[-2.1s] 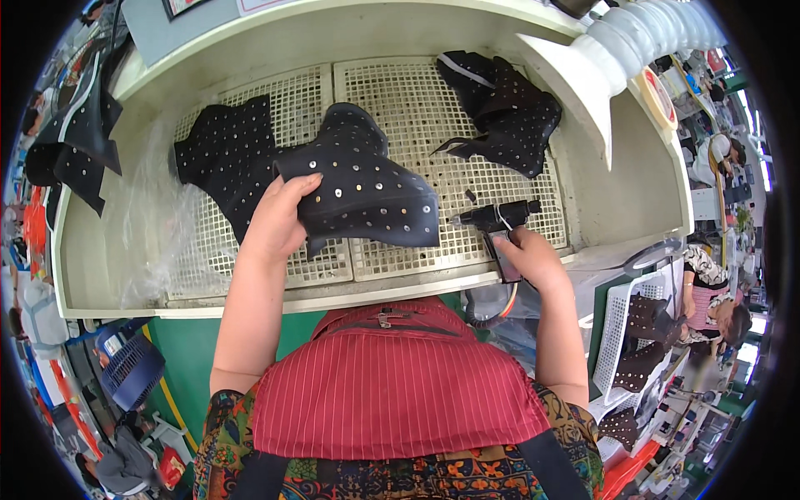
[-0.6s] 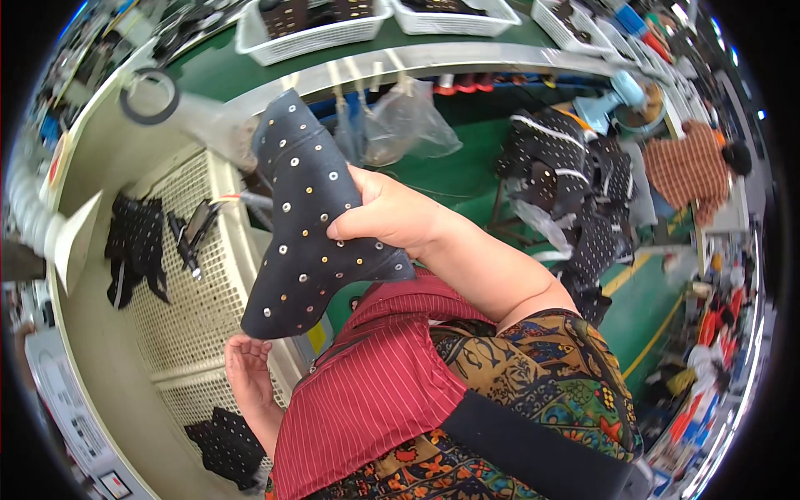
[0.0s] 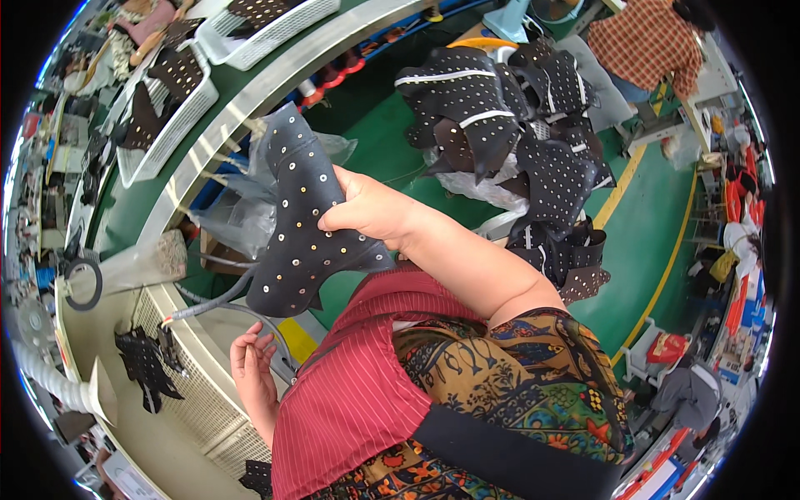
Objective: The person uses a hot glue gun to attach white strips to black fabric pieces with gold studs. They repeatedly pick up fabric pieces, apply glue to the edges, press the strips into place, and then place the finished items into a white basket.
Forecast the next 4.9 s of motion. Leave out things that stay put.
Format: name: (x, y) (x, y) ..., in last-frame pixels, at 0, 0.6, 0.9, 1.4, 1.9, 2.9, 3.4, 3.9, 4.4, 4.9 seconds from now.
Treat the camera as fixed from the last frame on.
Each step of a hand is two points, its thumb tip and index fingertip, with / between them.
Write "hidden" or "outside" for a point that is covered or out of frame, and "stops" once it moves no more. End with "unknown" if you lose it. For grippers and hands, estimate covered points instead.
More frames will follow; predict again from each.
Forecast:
black studded fabric boot upper: (304, 219) (432, 147) (496, 197) (557, 278) (566, 185) hidden hidden hidden hidden hidden
black studded fabric boot upper: (256, 477) (256, 477) (256, 477) (256, 477) (256, 477) (256, 477) (256, 477) (274, 493) (261, 478) (262, 476)
black hot glue gun: (171, 352) (171, 352) (171, 352) (171, 352) (171, 352) (171, 352) (171, 352) (171, 352) (172, 341) (166, 403)
left hand: (247, 345)/(250, 336) (331, 270)/(322, 235) (376, 254)/(382, 217) (473, 277)/(479, 280) (548, 144)/(550, 153) (331, 237)/(334, 227) (234, 428)/(226, 432) (275, 462)/(269, 462) (263, 434)/(257, 427) (258, 417)/(256, 417)
right hand: (325, 226)/(294, 189) (448, 163)/(434, 115) (512, 210)/(514, 163) (577, 291)/(578, 273) (592, 202)/(582, 196) (445, 171)/(440, 179) (220, 287)/(220, 287) (183, 346)/(184, 345) (174, 313)/(169, 304) (177, 383)/(180, 380)

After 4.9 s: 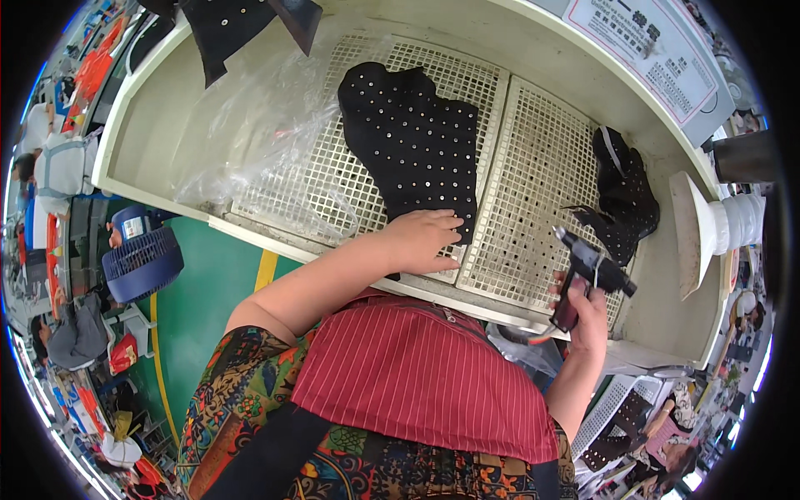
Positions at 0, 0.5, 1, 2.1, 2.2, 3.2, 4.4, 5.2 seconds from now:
black studded fabric boot upper: (412, 144) (412, 143) (413, 143) (417, 158) (418, 159) stops
black hot glue gun: (590, 266) (535, 163) (519, 263) (505, 158) (501, 149) (524, 119) (504, 239) (541, 257)
left hand: (452, 265)/(455, 237) (439, 272)/(444, 254) (436, 257)/(442, 242) (362, 134)/(357, 129) (363, 136)/(358, 129) (361, 141)/(363, 129) (394, 200)/(390, 189) (394, 204)/(387, 180)
right hand: (571, 286)/(569, 271) (515, 188)/(527, 187) (507, 289)/(520, 272) (494, 197)/(502, 182) (490, 187)/(499, 172) (511, 150)/(525, 136) (496, 272)/(496, 241) (537, 287)/(539, 273)

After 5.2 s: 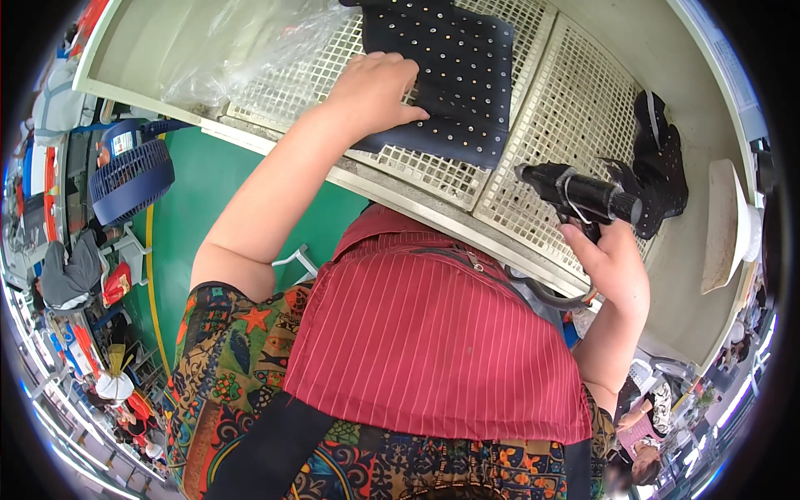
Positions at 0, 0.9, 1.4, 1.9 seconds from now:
black studded fabric boot upper: (450, 75) (349, 54) (316, 64) (309, 63)
black hot glue gun: (579, 196) (600, 245) (601, 245) (617, 260)
left hand: (412, 113)/(407, 87) (259, 45)/(282, 42) (230, 48)/(242, 41) (433, 148)/(432, 143)
right hand: (566, 231)/(569, 217) (586, 260)/(584, 255) (588, 261)/(587, 255) (608, 276)/(605, 269)

